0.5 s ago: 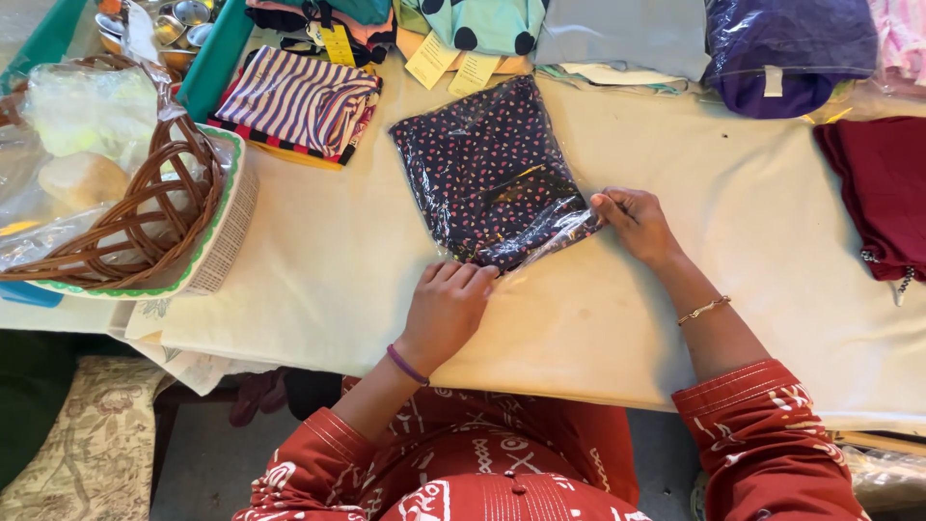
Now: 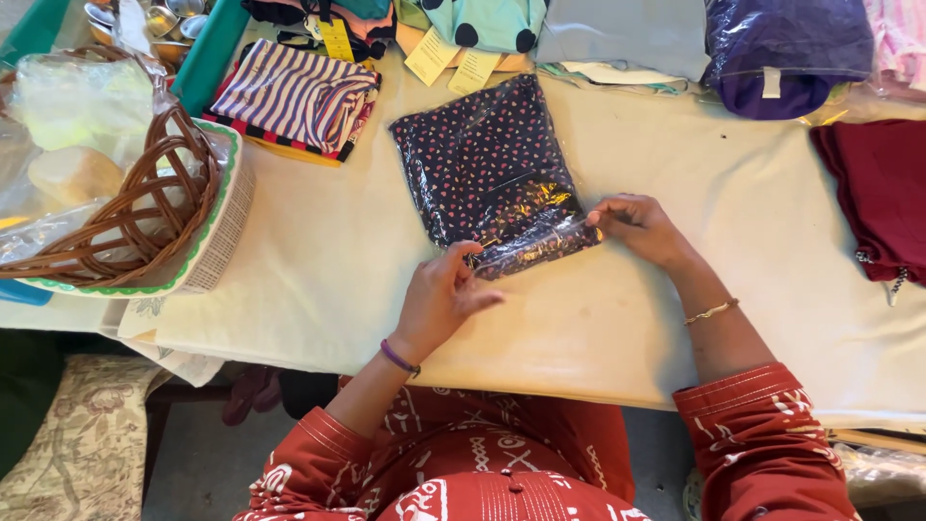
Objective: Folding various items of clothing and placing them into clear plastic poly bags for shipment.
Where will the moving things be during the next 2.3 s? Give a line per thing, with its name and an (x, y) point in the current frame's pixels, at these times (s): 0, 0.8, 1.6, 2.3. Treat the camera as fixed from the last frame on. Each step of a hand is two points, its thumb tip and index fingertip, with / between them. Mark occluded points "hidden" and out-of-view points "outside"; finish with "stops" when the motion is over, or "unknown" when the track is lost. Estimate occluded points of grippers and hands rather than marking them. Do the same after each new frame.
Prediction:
navy floral garment in clear poly bag: (489, 174) (482, 169) outside outside
left hand: (490, 278)/(477, 255) (451, 234)/(445, 209) (445, 249)/(410, 203) (452, 260)/(417, 207)
right hand: (597, 223)/(592, 222) (523, 257)/(510, 231) outside outside

